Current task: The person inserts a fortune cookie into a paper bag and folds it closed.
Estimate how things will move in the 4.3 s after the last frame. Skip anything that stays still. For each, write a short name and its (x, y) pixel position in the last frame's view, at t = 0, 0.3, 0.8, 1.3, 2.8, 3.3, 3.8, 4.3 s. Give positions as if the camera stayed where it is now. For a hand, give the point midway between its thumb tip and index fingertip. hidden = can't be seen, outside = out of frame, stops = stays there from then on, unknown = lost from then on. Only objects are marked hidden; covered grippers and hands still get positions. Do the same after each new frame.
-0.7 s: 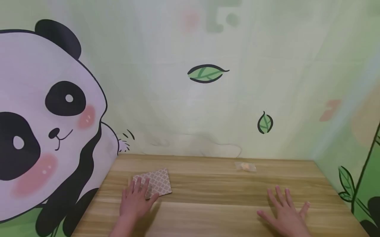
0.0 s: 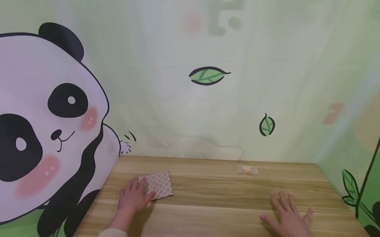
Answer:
patterned paper bag: (154, 186) (154, 186) (154, 186) (156, 188) (164, 199) (162, 198) (164, 194) (163, 194)
left hand: (151, 179) (151, 180) (153, 179) (157, 184) (173, 192) (169, 196) (169, 196) (170, 180)

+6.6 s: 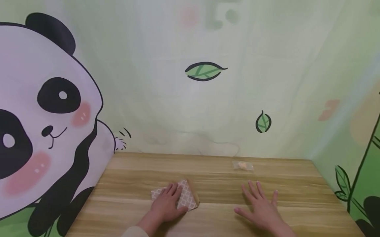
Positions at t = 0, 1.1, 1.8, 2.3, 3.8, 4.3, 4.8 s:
patterned paper bag: (175, 198) (179, 204) stops
left hand: (183, 190) (187, 198) (187, 199) (187, 200) (191, 200) stops
right hand: (233, 190) (219, 191) (197, 196) stops

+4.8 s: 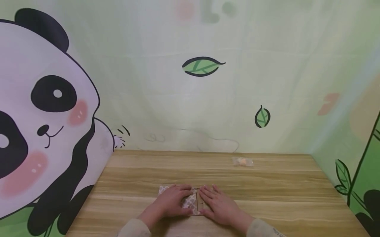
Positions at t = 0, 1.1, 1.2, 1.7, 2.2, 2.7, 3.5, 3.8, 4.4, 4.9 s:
fortune cookie in clear wrapper: hidden hidden hidden hidden (204, 236) (207, 235) (211, 200) (211, 200) (206, 197) (203, 197)
right hand: (197, 194) (205, 191) (206, 191) (206, 208) (208, 225) (211, 228) (212, 193) (210, 192) (204, 187) (201, 188)

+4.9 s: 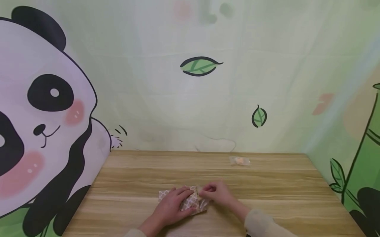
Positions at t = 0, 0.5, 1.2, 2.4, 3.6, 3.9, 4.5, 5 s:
fortune cookie in clear wrapper: (240, 161) (240, 161) (240, 161) (240, 161) (240, 161) (239, 162) (236, 166) (234, 177)
right hand: (199, 187) (200, 186) (197, 186) (196, 188) (229, 163) (232, 158) (230, 163) (228, 173)

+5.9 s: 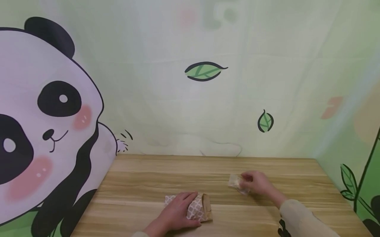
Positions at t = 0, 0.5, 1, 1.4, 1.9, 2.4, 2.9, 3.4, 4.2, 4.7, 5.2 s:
fortune cookie in clear wrapper: (239, 183) (239, 187) (237, 190) (223, 194) (214, 203) (216, 204) (208, 204) (207, 204) (205, 204) hidden hidden
right hand: (235, 176) (234, 180) (233, 182) (222, 185) (215, 193) (215, 193) (207, 194) (206, 197) (206, 194) (201, 195) (204, 192)

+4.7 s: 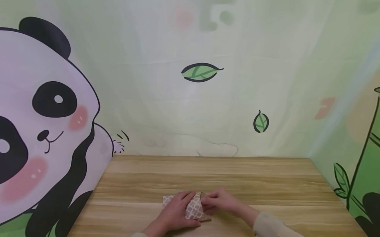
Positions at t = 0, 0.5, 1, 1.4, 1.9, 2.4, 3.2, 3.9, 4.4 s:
patterned paper bag: (187, 207) (187, 207) (188, 206) (192, 198) (200, 197) (206, 202) (212, 202) (208, 201) (207, 201)
left hand: (195, 200) (196, 200) (196, 198) (197, 189) (200, 187) (194, 178) (201, 182) (196, 179) (195, 179)
right hand: (198, 195) (201, 192) (200, 193) (212, 185) (209, 181) (210, 175) (207, 172) (216, 186) (215, 182)

